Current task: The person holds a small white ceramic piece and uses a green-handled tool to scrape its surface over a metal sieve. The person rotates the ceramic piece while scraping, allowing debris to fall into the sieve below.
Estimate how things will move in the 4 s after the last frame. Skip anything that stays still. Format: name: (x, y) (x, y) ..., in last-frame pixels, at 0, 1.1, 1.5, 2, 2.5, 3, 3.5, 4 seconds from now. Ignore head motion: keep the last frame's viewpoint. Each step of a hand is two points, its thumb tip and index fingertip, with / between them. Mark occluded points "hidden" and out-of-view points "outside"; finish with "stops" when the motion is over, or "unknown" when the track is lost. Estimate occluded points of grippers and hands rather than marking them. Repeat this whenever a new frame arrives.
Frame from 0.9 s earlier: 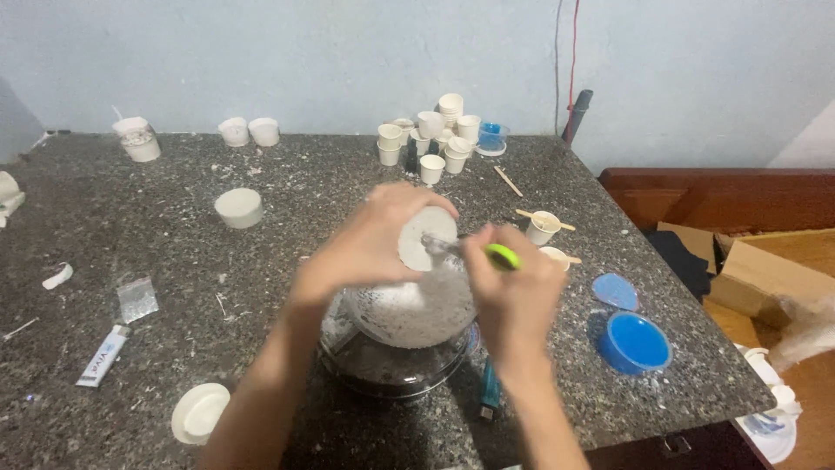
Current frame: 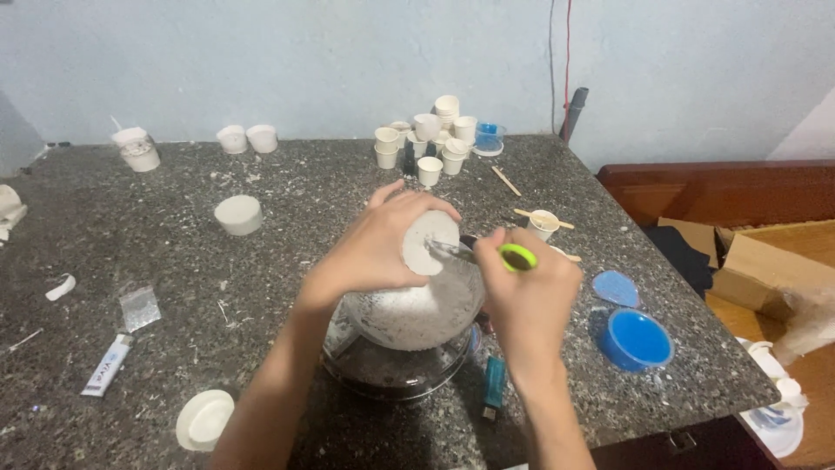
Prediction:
white round ceramic piece: (431, 242) (433, 240) (424, 230) (405, 225) (436, 244) (433, 242) (432, 241) (384, 232)
green-handled scissors: (488, 253) (526, 272) (550, 274) (545, 263) (486, 256) (475, 259) (469, 262) (469, 214)
left hand: (424, 284)/(453, 212) (453, 281)/(467, 213) (426, 273)/(448, 201) (416, 272)/(433, 194) (442, 287)/(468, 223) (434, 284)/(466, 221) (432, 279)/(464, 223) (389, 288)/(415, 209)
right hand: (485, 235)/(479, 275) (537, 258)/(519, 273) (563, 254)/(541, 282) (549, 242)/(540, 284) (486, 241)/(478, 259) (482, 239)/(486, 277) (474, 242)/(481, 280) (465, 188)/(483, 227)

